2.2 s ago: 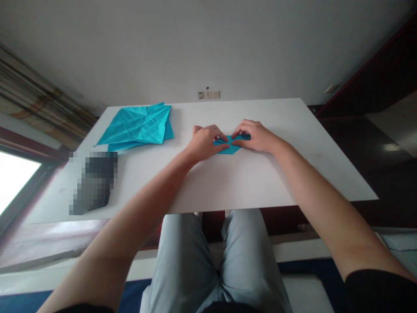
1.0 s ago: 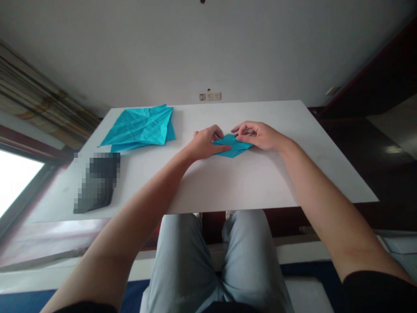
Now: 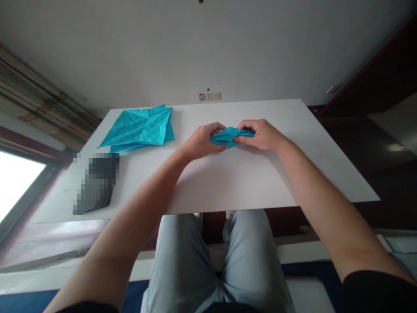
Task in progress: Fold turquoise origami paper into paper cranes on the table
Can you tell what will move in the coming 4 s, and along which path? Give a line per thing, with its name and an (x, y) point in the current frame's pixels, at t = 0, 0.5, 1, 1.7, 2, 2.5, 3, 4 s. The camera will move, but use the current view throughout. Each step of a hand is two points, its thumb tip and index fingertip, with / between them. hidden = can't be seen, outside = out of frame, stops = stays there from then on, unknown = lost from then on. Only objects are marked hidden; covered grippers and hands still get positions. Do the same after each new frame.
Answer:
turquoise paper crane: (231, 136) (231, 143) (231, 147) (230, 144) (231, 143) (230, 145) (232, 147) (231, 148)
left hand: (226, 147)/(226, 135) (220, 147)/(226, 143) (227, 154)/(227, 152) (226, 150)/(227, 143) (228, 149)/(228, 145) stops
right hand: (230, 142)/(238, 139) (230, 145)/(234, 144) (232, 155)/(235, 151) (231, 151)/(230, 142) (230, 151)/(230, 139) (230, 150)/(232, 146) (229, 143)/(231, 138) (232, 152)/(236, 148)

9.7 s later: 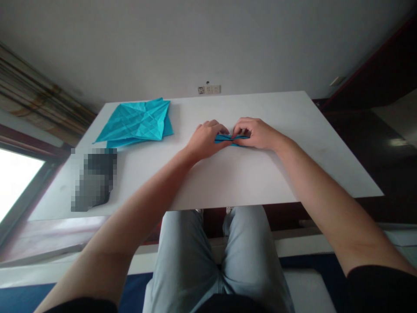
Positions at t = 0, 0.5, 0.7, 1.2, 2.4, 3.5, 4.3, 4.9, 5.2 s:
turquoise paper crane: (232, 140) (232, 140) (232, 140) (234, 143) (232, 110) (231, 125) (233, 121) stops
left hand: (228, 143)/(226, 135) (230, 145)/(226, 137) (230, 145)/(224, 136) (232, 148)/(227, 138) (231, 116)/(218, 110) (232, 122)/(227, 114) (227, 127)/(230, 119) stops
right hand: (230, 144)/(233, 140) (229, 139)/(232, 138) (230, 137)/(234, 137) (230, 143)/(234, 139) (233, 116)/(240, 110) (230, 122)/(231, 114) (234, 120)/(233, 112) (236, 121)/(236, 113) (237, 119)/(237, 115)

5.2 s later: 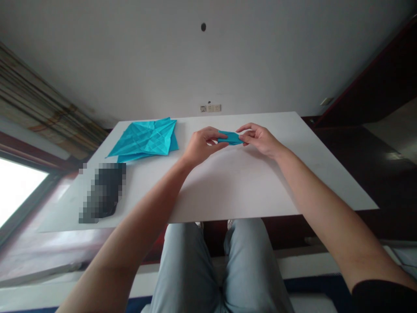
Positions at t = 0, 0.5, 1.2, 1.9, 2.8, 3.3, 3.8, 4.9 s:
turquoise paper crane: (231, 138) (231, 136) (234, 137) (232, 131) (230, 132) (232, 127) (231, 131) (233, 138)
left hand: (229, 144)/(227, 138) (226, 135)/(221, 135) (231, 140)/(222, 140) (233, 142)/(223, 131) (231, 139)/(226, 137) (229, 134)/(228, 135) (230, 139)/(221, 125) (233, 142)/(219, 129)
right hand: (236, 137)/(236, 133) (242, 129)/(238, 130) (234, 135)/(237, 134) (232, 135)/(235, 125) (233, 139)/(236, 126) (232, 136)/(232, 135) (231, 137)/(237, 123) (232, 137)/(236, 133)

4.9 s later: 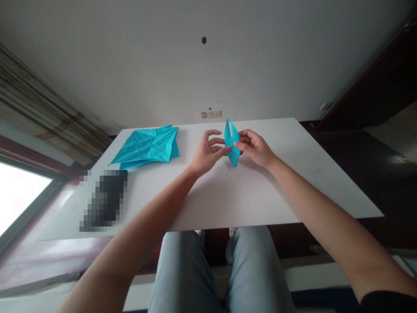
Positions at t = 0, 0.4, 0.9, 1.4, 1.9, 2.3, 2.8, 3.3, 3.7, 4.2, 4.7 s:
turquoise paper crane: (233, 144) (236, 152) (236, 154) (236, 153) (235, 150) (232, 154) (255, 131) (278, 129) stops
creased turquoise paper sheet: (149, 146) (149, 146) (149, 146) (149, 146) (149, 146) (149, 146) (149, 146) (149, 146) (149, 146) (152, 139) (185, 109)
left hand: (233, 149)/(219, 136) (223, 140)/(222, 130) (223, 140)/(221, 135) (224, 140)/(217, 138) (224, 135)/(215, 136) (224, 138)/(217, 133) (222, 138)/(218, 139) (221, 141)/(218, 141) (192, 141)/(181, 131) (158, 149)/(160, 145) (161, 84)/(157, 91)
right hand: (232, 144)/(235, 140) (233, 149)/(233, 149) (232, 155)/(234, 154) (232, 151)/(235, 152) (233, 149)/(236, 148) (231, 152)/(234, 152) (254, 126)/(258, 130) (285, 128)/(285, 124) (284, 126)/(289, 114) (271, 127)/(274, 117) (257, 128)/(248, 131)

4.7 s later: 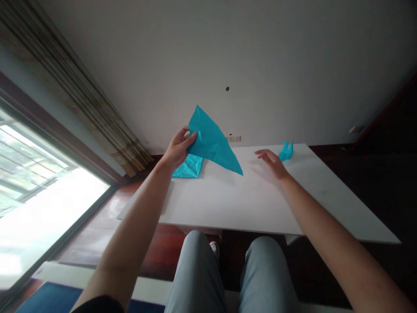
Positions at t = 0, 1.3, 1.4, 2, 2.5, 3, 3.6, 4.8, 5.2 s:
creased turquoise paper sheet: (210, 142) (239, 168) (238, 166) (241, 174) (240, 177) (242, 177) (240, 169) (232, 163) (231, 164)
left hand: (199, 133)/(196, 133) (223, 160)/(222, 158) (222, 157)/(221, 156) (229, 168)/(230, 165) (232, 179)/(237, 177) (231, 176)/(224, 162) (234, 168)/(226, 153) (223, 151)/(222, 158) (228, 157)/(225, 160)
right hand: (261, 153)/(256, 155) (249, 161)/(254, 156) (249, 158)/(255, 157) (248, 167)/(249, 164) (245, 170)/(246, 169) (244, 171)/(247, 167) (240, 164)/(242, 155) (235, 165)/(240, 166) (236, 165)/(241, 167)

